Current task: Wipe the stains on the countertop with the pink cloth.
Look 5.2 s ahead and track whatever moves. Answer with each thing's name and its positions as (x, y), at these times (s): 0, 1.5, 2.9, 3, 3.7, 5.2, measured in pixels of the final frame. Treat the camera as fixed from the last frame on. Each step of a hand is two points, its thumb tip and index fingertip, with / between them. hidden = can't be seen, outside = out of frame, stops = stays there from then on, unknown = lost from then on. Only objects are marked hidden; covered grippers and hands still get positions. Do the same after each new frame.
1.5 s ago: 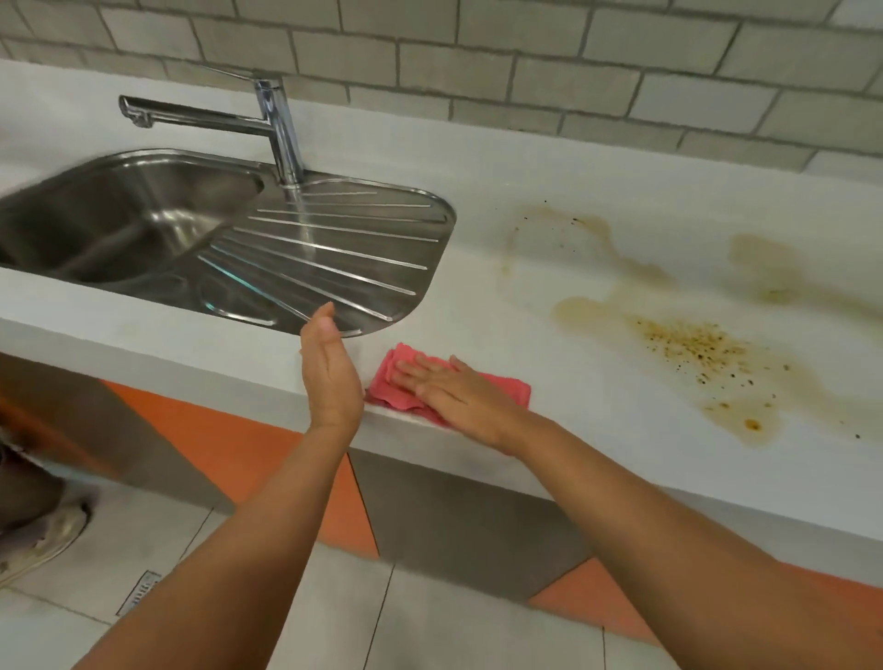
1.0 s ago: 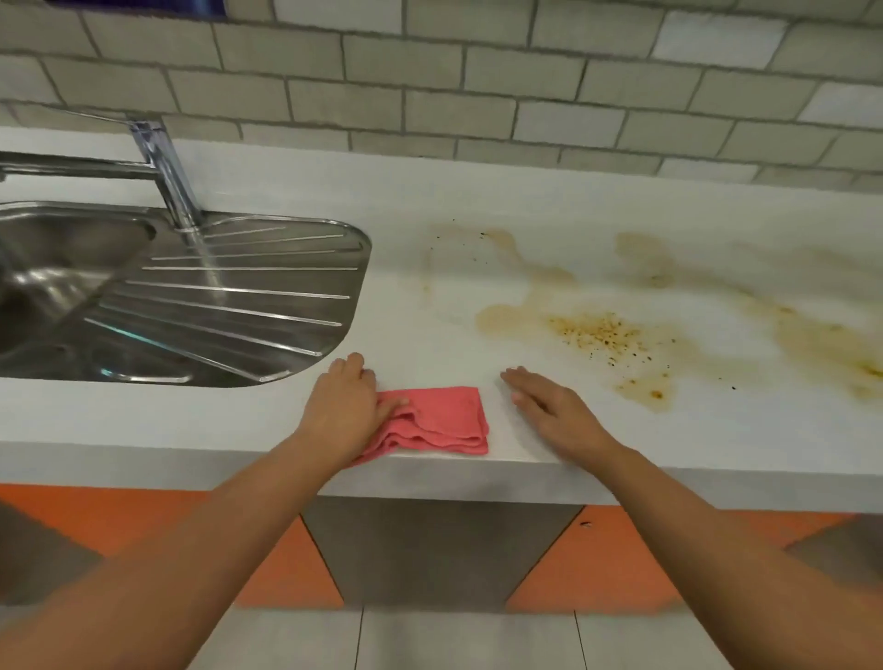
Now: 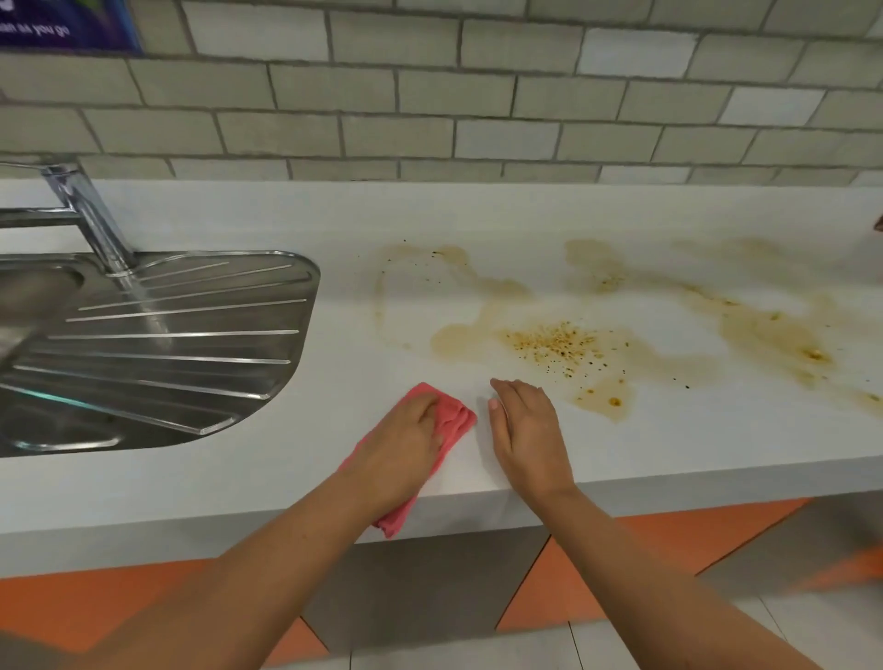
pink cloth: (411, 453) (447, 367) (527, 412) (524, 391) (631, 449) (639, 432)
left hand: (446, 419)/(445, 396) (474, 344)/(467, 319) (556, 391)/(551, 358) (554, 367)/(547, 334) (671, 433)/(677, 384) (679, 415)/(670, 374)
right hand: (497, 398)/(493, 385) (600, 452)/(673, 414) (680, 421)/(688, 412) (680, 419)/(688, 412) (712, 412)/(713, 417) (716, 416)/(717, 416)

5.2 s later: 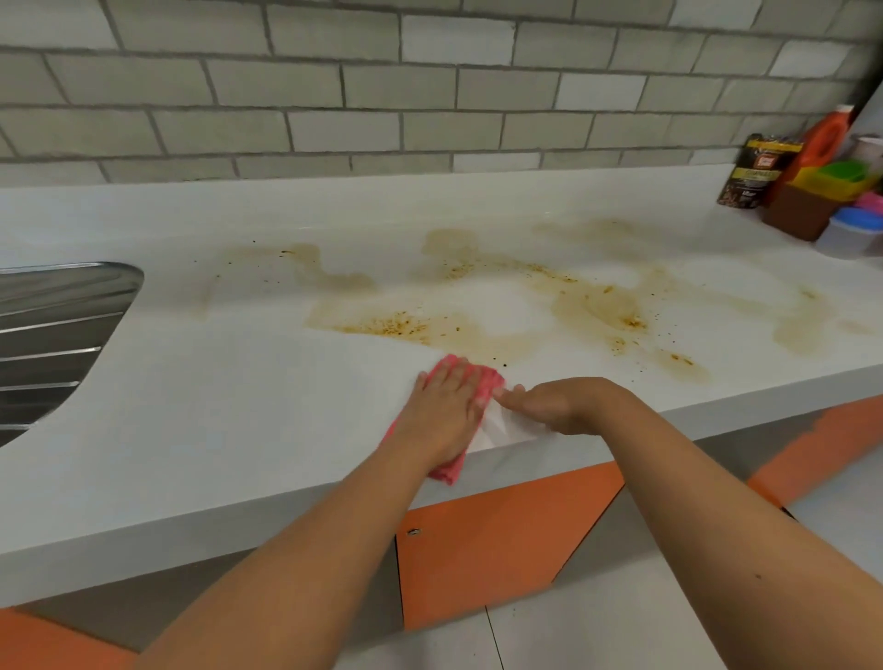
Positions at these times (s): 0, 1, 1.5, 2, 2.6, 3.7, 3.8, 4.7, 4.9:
pink cloth: (447, 416) (222, 367) (198, 320) (192, 321) (244, 319) (311, 348) (314, 365) (331, 294) (296, 326)
left hand: (480, 394)/(477, 354) (241, 340)/(238, 314) (211, 297)/(207, 279) (202, 297)/(199, 282) (261, 294)/(260, 277) (214, 302)/(205, 288) (214, 302)/(206, 290) (208, 295)/(199, 285) (193, 278)/(182, 268)
right hand: (491, 392)/(516, 391) (320, 393)/(339, 356) (316, 389)/(348, 367) (362, 278)/(385, 274) (360, 280)/(388, 274) (287, 330)/(305, 304) (296, 344)/(307, 316) (307, 280)/(327, 264) (279, 311)/(282, 289)

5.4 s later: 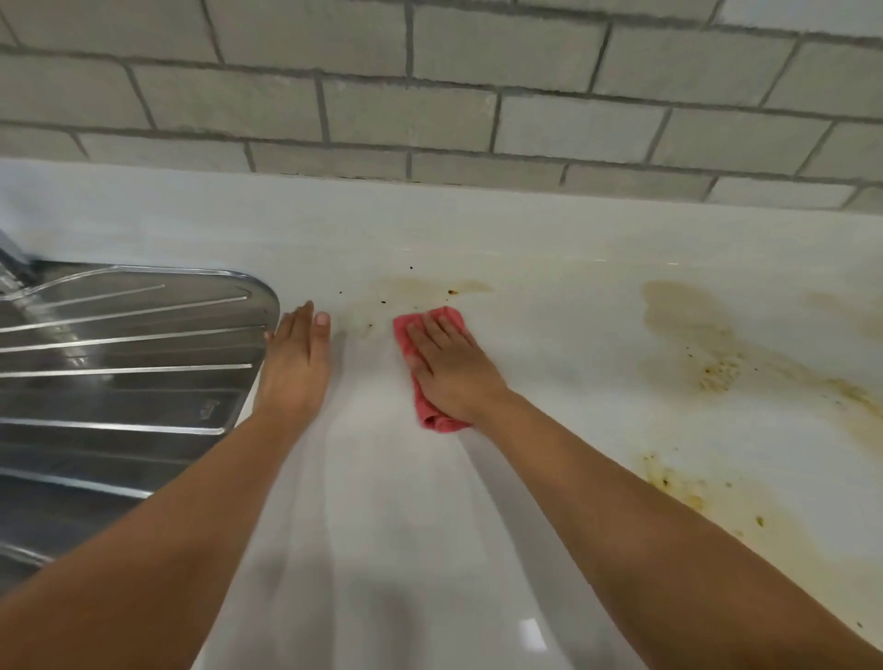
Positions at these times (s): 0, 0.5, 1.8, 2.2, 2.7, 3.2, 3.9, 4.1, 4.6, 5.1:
pink cloth: (437, 366) (457, 306) (407, 339) (370, 288) (428, 293) (442, 436) (455, 487) (456, 380) (449, 539) (402, 496)
left hand: (317, 317)/(306, 303) (302, 308)/(296, 296) (293, 307)/(291, 295) (288, 306)/(287, 293) (281, 305)/(282, 293) (281, 304)/(285, 298) (288, 306)/(297, 299) (285, 306)/(298, 302) (425, 498)/(453, 491) (452, 477)/(434, 466)
right hand: (415, 347)/(416, 314) (438, 288)/(440, 264) (389, 306)/(377, 313) (343, 273)/(336, 258) (411, 255)/(401, 264) (402, 395)/(388, 409) (443, 434)/(408, 441) (445, 342)/(428, 342) (497, 456)/(473, 446) (573, 622)/(545, 595)

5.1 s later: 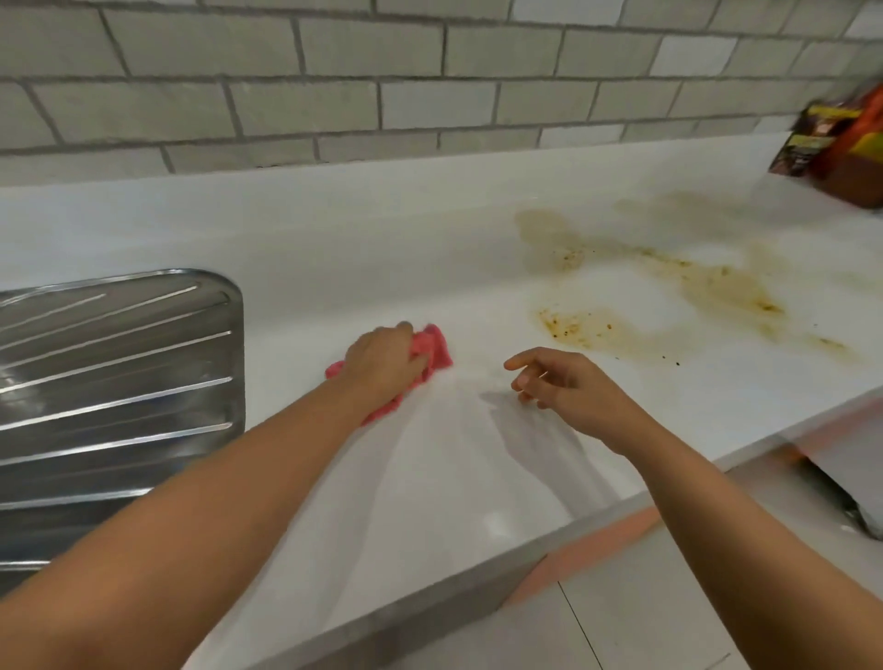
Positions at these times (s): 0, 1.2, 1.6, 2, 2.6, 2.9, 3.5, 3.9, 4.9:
pink cloth: (395, 370) (545, 465) (588, 423) (475, 360) (504, 339) (646, 401) (691, 418) (662, 379) (701, 429)
left hand: (426, 344)/(410, 345) (570, 445)/(537, 392) (617, 405)/(587, 364) (501, 343)/(461, 319) (527, 328)/(498, 298) (672, 393)/(659, 351) (715, 403)/(707, 365) (689, 366)/(675, 340) (717, 374)/(694, 341)
right hand: (519, 377)/(501, 370) (684, 412)/(723, 391) (681, 415)/(718, 391) (714, 401)/(733, 372) (714, 399)/(732, 371) (717, 399)/(731, 371) (753, 384)/(737, 370) (756, 378)/(737, 366) (754, 374)/(748, 347)

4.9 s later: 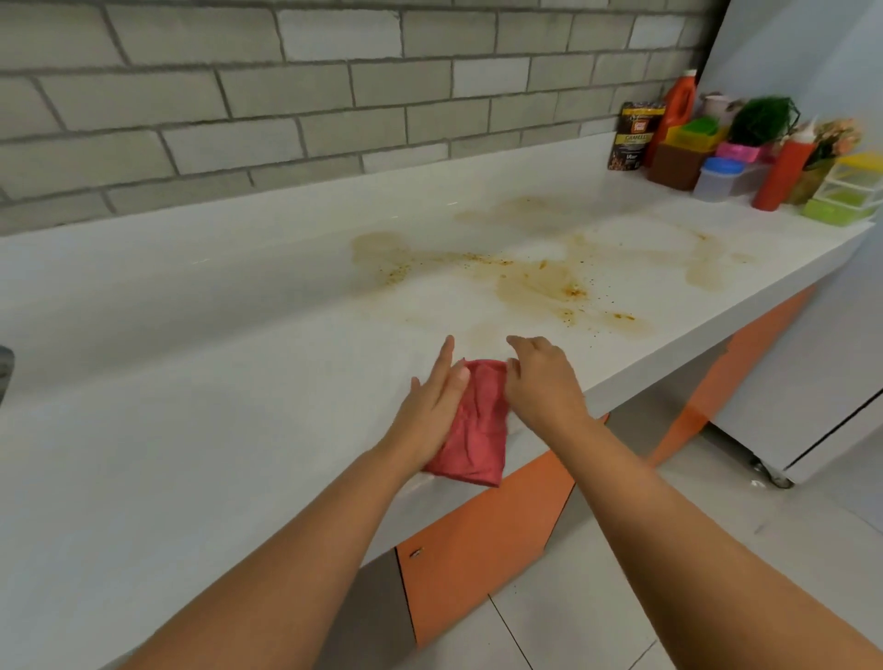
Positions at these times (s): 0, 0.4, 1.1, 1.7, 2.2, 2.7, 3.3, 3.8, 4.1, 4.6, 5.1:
pink cloth: (472, 421) (456, 377) (359, 340) (322, 349) (324, 331) (318, 303) (313, 273) (316, 264) (272, 274) (235, 357) (410, 375)
left hand: (463, 366)/(455, 337) (274, 344)/(268, 325) (265, 317)/(253, 305) (251, 310)/(256, 313) (227, 299)/(229, 293) (195, 296)/(214, 293) (178, 277)/(216, 286) (173, 279)/(213, 285) (167, 272)/(212, 283) (137, 287)/(182, 287) (193, 311)/(236, 312)
right hand: (510, 359)/(514, 334) (419, 355)/(451, 332) (337, 320)/(345, 301) (297, 328)/(301, 310) (297, 315)/(310, 296) (293, 288)/(298, 273) (293, 258)/(293, 249) (295, 255)/(286, 246) (248, 262)/(244, 254) (193, 351)/(188, 345) (380, 351)/(385, 332)

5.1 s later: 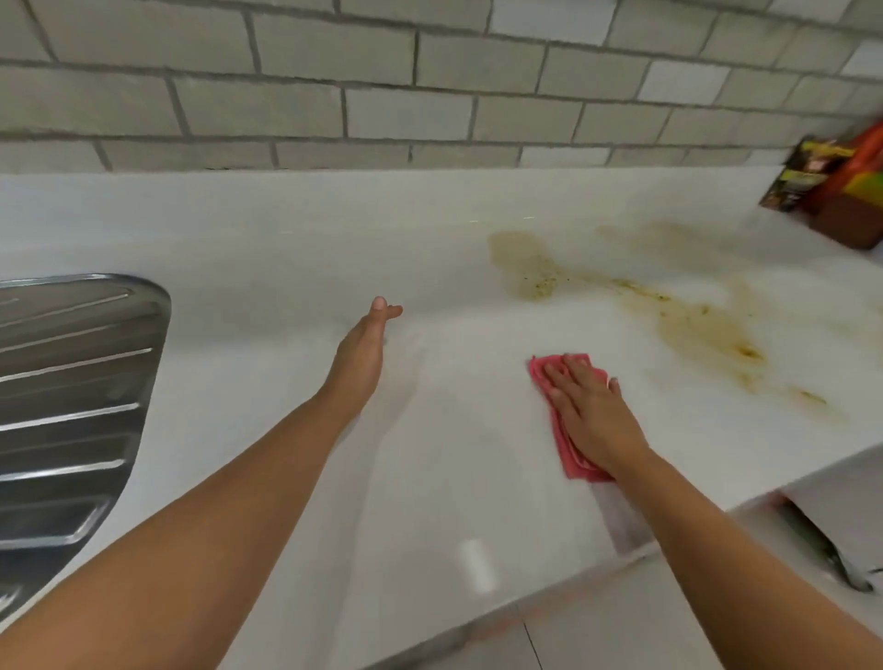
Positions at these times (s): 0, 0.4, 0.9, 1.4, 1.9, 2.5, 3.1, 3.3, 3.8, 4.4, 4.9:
pink cloth: (575, 414) (578, 473) (588, 443) (561, 359) (531, 319) (531, 322) (512, 311) (537, 288) (499, 282) (488, 228) (484, 235)
left hand: (375, 299)/(404, 305) (457, 308)/(469, 309) (500, 290)/(490, 286) (459, 263)/(444, 261) (451, 256)/(436, 254) (447, 249)/(436, 249) (441, 243)/(430, 246) (414, 231)/(397, 233) (405, 236)/(391, 235) (405, 238)/(395, 237) (406, 237)/(398, 237)
right hand: (551, 382)/(546, 357) (558, 440)/(549, 399) (569, 412)/(553, 377) (535, 339)/(530, 310) (510, 296)/(509, 280) (509, 303)/(500, 287) (493, 291)/(481, 277) (520, 265)/(524, 251) (484, 263)/(475, 249) (495, 219)/(479, 212) (481, 221)/(481, 212)

